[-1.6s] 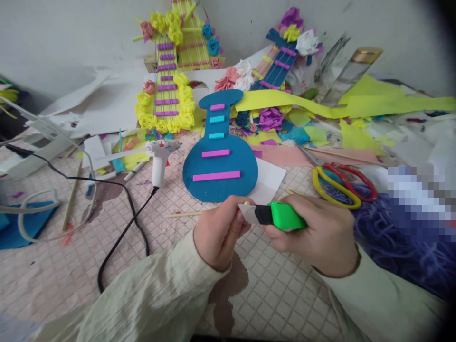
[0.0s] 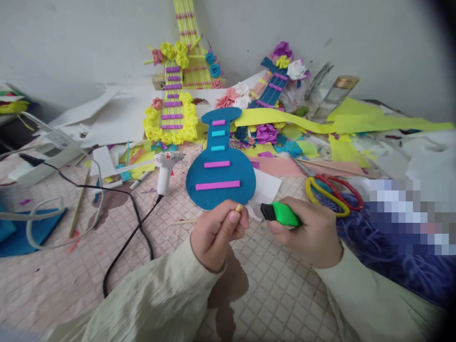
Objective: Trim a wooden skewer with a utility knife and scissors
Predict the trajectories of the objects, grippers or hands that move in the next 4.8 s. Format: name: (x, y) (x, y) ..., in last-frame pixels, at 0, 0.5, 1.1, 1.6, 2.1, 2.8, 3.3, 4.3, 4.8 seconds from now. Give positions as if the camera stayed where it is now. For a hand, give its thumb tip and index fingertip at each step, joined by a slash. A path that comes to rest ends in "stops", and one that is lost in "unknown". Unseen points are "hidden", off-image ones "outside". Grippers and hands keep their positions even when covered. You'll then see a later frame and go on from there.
green utility knife: (281, 214) (295, 219) (330, 191) (353, 193) (329, 168) (291, 171) (307, 176) (282, 175) (283, 177)
short wooden skewer piece: (239, 208) (256, 220) hidden hidden (237, 219) stops
longer wooden skewer piece: (188, 221) (188, 221) (188, 221) (188, 221) (188, 221) (195, 219) (211, 216) (196, 230) (195, 212)
left hand: (240, 212)/(247, 230) (257, 225)/(259, 232) (255, 228)/(255, 229) (246, 221)/(262, 217) (191, 226)/(203, 212) (192, 220)/(195, 221) (201, 223)/(204, 220) (202, 229)/(206, 228) (194, 222)/(202, 213)
right hand: (264, 222)/(279, 221) (270, 226)/(266, 217) (307, 200)/(309, 201) (321, 194)/(320, 196) (313, 178)/(318, 163) (295, 164)/(298, 159) (319, 182)/(316, 172) (300, 184)/(304, 178) (320, 178)/(324, 173)

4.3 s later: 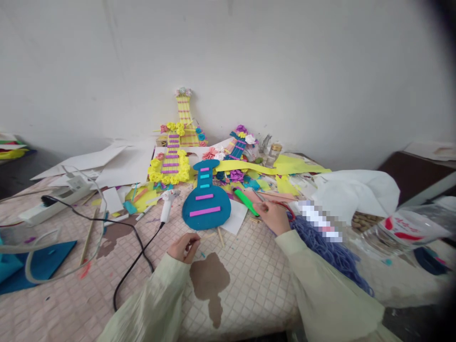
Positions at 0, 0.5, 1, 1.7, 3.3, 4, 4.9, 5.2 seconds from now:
scissors with yellow and red handles: (268, 202) (269, 208) (287, 172) (228, 205) (220, 206) (223, 209) (222, 214) (221, 214)
longer wooden skewer piece: (192, 242) (192, 230) (203, 210) (205, 193) (219, 197) stops
left hand: (197, 241)/(199, 242) (191, 236)/(196, 231) (202, 211)/(207, 210) (202, 198)/(206, 194) (212, 206)/(217, 201) (213, 207)/(219, 203) stops
right hand: (259, 207)/(262, 204) (271, 203)/(273, 199) (272, 174)/(275, 176) (225, 225)/(228, 210) (221, 223)/(219, 220) (220, 232)/(222, 226) (225, 238)/(223, 229) unknown

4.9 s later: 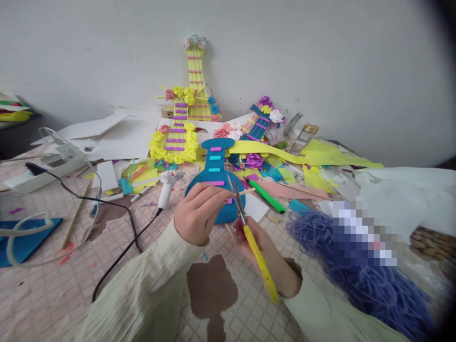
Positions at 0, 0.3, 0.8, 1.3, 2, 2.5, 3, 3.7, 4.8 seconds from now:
longer wooden skewer piece: (239, 194) (240, 196) (239, 195) (237, 203) (242, 210) (237, 203) (242, 206) (241, 204) (236, 201)
left hand: (225, 202)/(236, 197) (228, 204)/(238, 200) (227, 204)/(234, 198) (227, 209)/(229, 213) (229, 217)/(234, 218) (227, 212)/(225, 218) (228, 215)/(233, 214) (230, 211)/(233, 207) (228, 207)/(224, 212)

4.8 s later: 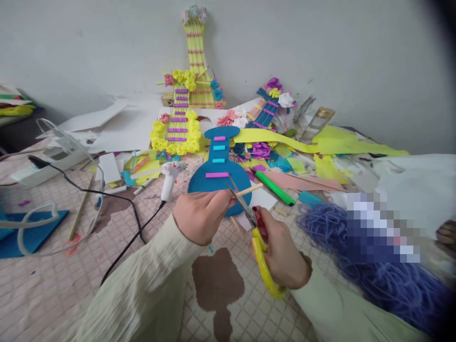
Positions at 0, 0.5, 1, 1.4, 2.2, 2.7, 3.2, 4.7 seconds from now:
left hand: (234, 200)/(229, 205) (236, 204)/(234, 202) (234, 204)/(229, 208) (232, 205)/(235, 198) (230, 203)/(230, 203) (228, 200)/(228, 201) (238, 206)/(238, 194) (227, 198)/(234, 194)
right hand: (245, 243)/(250, 227) (241, 231)/(245, 215) (244, 241)/(249, 224) (245, 234)/(247, 214) (246, 233)/(247, 216) (248, 240)/(251, 227) (255, 227)/(257, 215) (243, 227)/(249, 207)

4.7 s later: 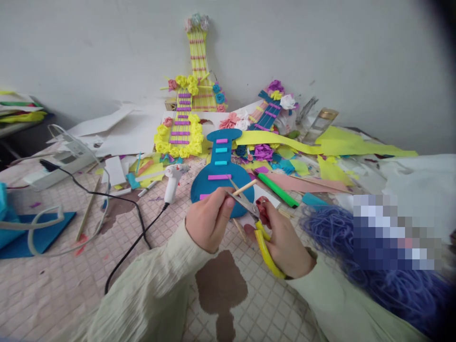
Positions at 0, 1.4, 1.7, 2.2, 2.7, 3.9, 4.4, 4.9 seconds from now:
longer wooden skewer piece: (239, 191) (243, 195) (243, 194) (244, 197) (245, 198) (242, 196) (243, 196) (245, 201)
left hand: (230, 200)/(236, 196) (234, 205)/(233, 209) (233, 203)/(230, 211) (234, 206)/(234, 207) (234, 207)/(235, 208) (234, 203)/(235, 201) (235, 205)/(231, 211) (234, 208)/(239, 199)
right hand: (246, 230)/(252, 209) (250, 233)/(252, 218) (250, 240)/(255, 228) (248, 232)/(251, 212) (249, 239)/(250, 224) (247, 235)/(250, 210) (252, 242)/(253, 226) (249, 238)/(251, 216)

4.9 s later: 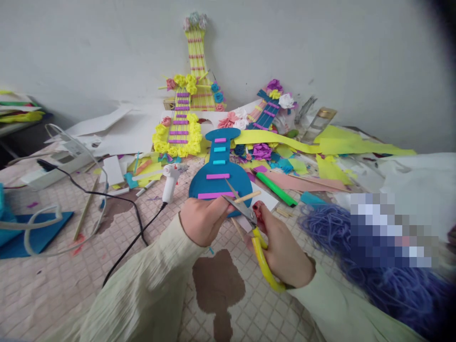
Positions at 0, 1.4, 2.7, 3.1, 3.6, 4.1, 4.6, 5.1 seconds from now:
longer wooden skewer piece: (242, 199) (238, 201) (240, 201) (238, 200) (240, 199) (237, 199) (240, 207) (234, 219)
left hand: (231, 207)/(237, 198) (230, 211)/(232, 204) (229, 210)/(227, 210) (230, 208)/(227, 207) (232, 208)/(231, 203) (229, 204)/(230, 201) (246, 229)/(243, 204) (244, 244)/(238, 215)
right hand: (247, 237)/(249, 215) (248, 246)/(251, 233) (245, 242)/(246, 223) (243, 247)/(243, 230) (242, 242)/(243, 225) (242, 248)/(247, 232) (249, 230)/(254, 212) (242, 228)/(250, 193)

